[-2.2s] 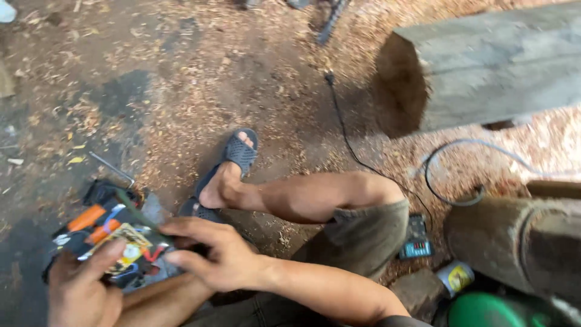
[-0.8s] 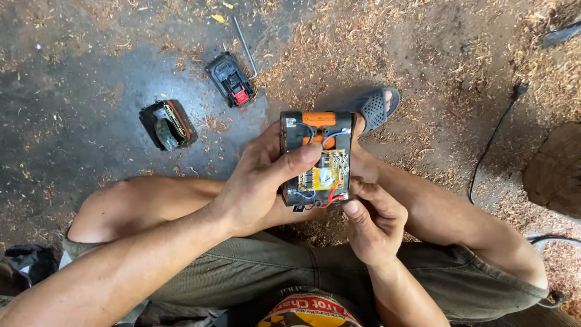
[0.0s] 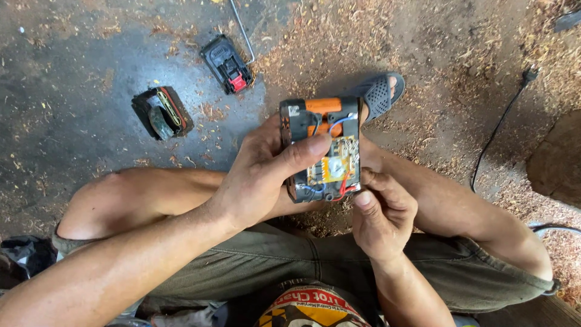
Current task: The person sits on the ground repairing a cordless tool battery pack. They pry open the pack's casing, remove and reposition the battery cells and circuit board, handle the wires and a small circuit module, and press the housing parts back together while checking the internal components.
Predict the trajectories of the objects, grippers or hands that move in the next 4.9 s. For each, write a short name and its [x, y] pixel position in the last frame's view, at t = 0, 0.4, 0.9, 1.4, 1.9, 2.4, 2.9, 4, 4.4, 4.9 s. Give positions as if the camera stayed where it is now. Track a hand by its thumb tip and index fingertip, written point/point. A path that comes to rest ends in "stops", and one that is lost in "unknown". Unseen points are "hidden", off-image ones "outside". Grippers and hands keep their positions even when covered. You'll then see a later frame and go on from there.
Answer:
open battery pack with orange cells and yellow circuit board: [321, 149] [326, 144] [323, 144] [323, 144] [324, 150] [323, 154] [326, 153] [301, 106] [300, 107] [303, 112]
left hand: [319, 142]/[336, 112] [323, 129]/[348, 113] [319, 148]/[337, 110] [324, 178]/[321, 117] [329, 194]/[324, 127] [320, 196]/[321, 126] [318, 190]/[323, 124] [273, 93]/[300, 82] [274, 93]/[297, 80] [278, 104]/[298, 96]
right hand: [364, 197]/[361, 175] [374, 191]/[369, 173] [367, 196]/[364, 175] [359, 201]/[359, 177] [357, 201]/[356, 183] [352, 204]/[353, 187] [355, 207]/[357, 182] [362, 192]/[354, 183] [355, 203]/[355, 186] [356, 199]/[352, 187]

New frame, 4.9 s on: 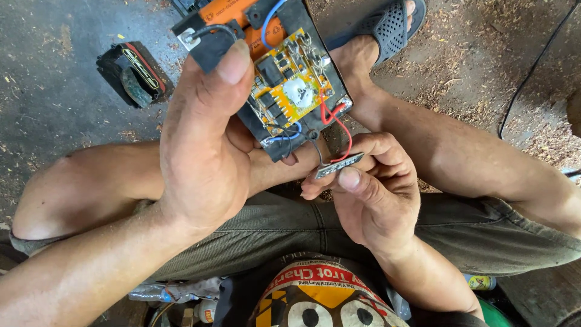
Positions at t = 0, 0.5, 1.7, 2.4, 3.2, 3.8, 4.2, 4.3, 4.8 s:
small wired circuit module: [339, 165] [339, 173] [351, 162] [346, 166] [351, 169] [357, 174] stops
left hand: [226, 59]/[264, 47] [226, 55]/[265, 37] [251, 69]/[270, 33] [247, 76]/[268, 43] [260, 92]/[267, 41] [257, 91]/[270, 45] [257, 94]/[272, 47] [257, 91]/[271, 46] [260, 88]/[268, 36]
right hand: [353, 176]/[348, 161] [355, 185]/[350, 170] [346, 180]/[354, 148] [344, 183]/[347, 146] [344, 184]/[361, 154] [350, 189]/[361, 156] [347, 188]/[359, 161] [346, 187]/[359, 162] [345, 190]/[361, 167]

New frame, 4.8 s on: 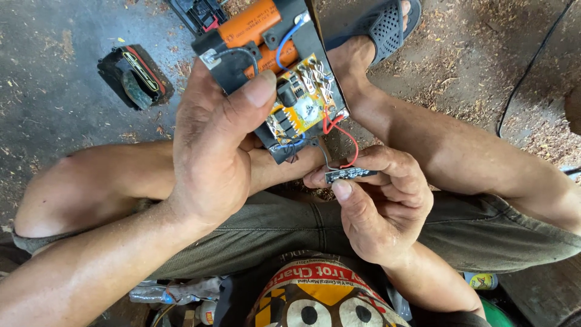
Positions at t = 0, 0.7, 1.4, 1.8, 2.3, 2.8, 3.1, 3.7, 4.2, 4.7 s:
open battery pack with orange cells and yellow circuit board: [274, 74] [276, 110] [277, 117] [280, 121] [286, 123] [303, 117] [323, 99] [317, 110] [303, 109] [305, 98]
small wired circuit module: [350, 174] [354, 202] [345, 206] [346, 209] [342, 217] [335, 205] [305, 213] hidden hidden [305, 189]
left hand: [257, 89]/[265, 39] [258, 180]/[267, 70] [256, 190]/[281, 93] [260, 191]/[287, 96] [266, 192]/[292, 105] [286, 219]/[291, 86] [313, 194]/[293, 50] [287, 191]/[291, 48] [276, 187]/[291, 55] [281, 174]/[290, 31]
right hand: [342, 188]/[358, 165] [363, 195]/[372, 196] [351, 204]/[364, 212] [345, 207]/[366, 215] [339, 216]/[362, 231] [338, 206]/[346, 213] [319, 211]/[317, 220] [330, 194]/[306, 196] [323, 177]/[286, 182] [301, 208]/[281, 191]

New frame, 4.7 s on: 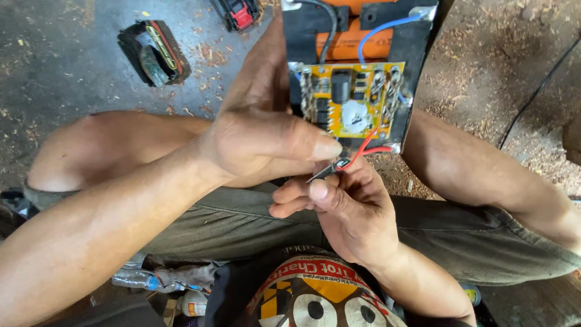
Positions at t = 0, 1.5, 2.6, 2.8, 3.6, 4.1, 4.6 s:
open battery pack with orange cells and yellow circuit board: [352, 71] [349, 67] [345, 65] [341, 67] [335, 58] [339, 58] [341, 61]
small wired circuit module: [329, 170] [333, 161] hidden hidden [349, 142] [346, 155] [348, 179]
left hand: [321, 142]/[342, 8] [324, 135]/outside [322, 131]/[332, 15] [320, 128]/[340, 14] [316, 81]/[339, 8] [321, 102]/[334, 10] [316, 92]/[335, 13]
right hand: [324, 187]/[304, 171] [343, 178]/[332, 166] [369, 143]/[341, 151] [392, 121]/[366, 126] [357, 147]/[358, 139] [356, 161]/[352, 149] [363, 185]/[353, 173]

